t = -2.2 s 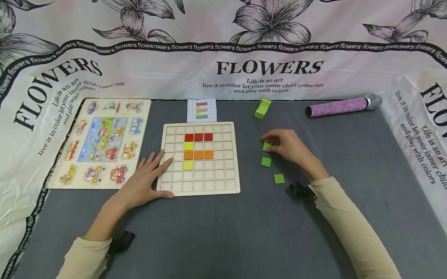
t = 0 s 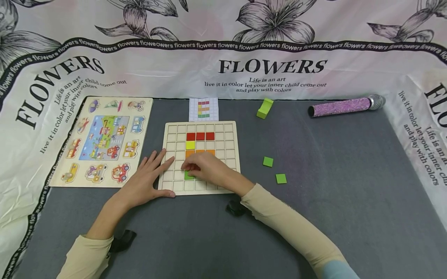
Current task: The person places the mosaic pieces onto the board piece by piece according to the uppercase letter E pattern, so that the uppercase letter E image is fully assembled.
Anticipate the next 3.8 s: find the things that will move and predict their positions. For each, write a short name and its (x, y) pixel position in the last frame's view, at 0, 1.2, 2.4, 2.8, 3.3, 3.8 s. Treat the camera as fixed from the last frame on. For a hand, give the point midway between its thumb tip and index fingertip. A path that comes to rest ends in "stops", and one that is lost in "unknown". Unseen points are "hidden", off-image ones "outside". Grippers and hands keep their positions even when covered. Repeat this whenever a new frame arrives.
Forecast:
green square mosaic tile: (268, 161) (268, 161) (199, 172) stops
right hand: (189, 172) (268, 160) (199, 169) (200, 172) (204, 169) (264, 165)

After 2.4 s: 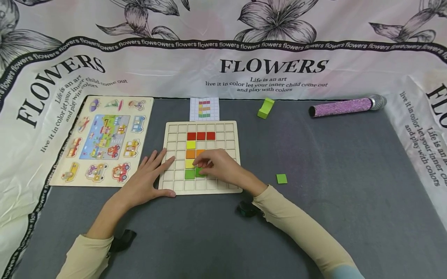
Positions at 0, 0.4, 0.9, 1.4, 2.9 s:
right hand: (200, 169) (201, 171) (204, 168) (265, 165) unknown

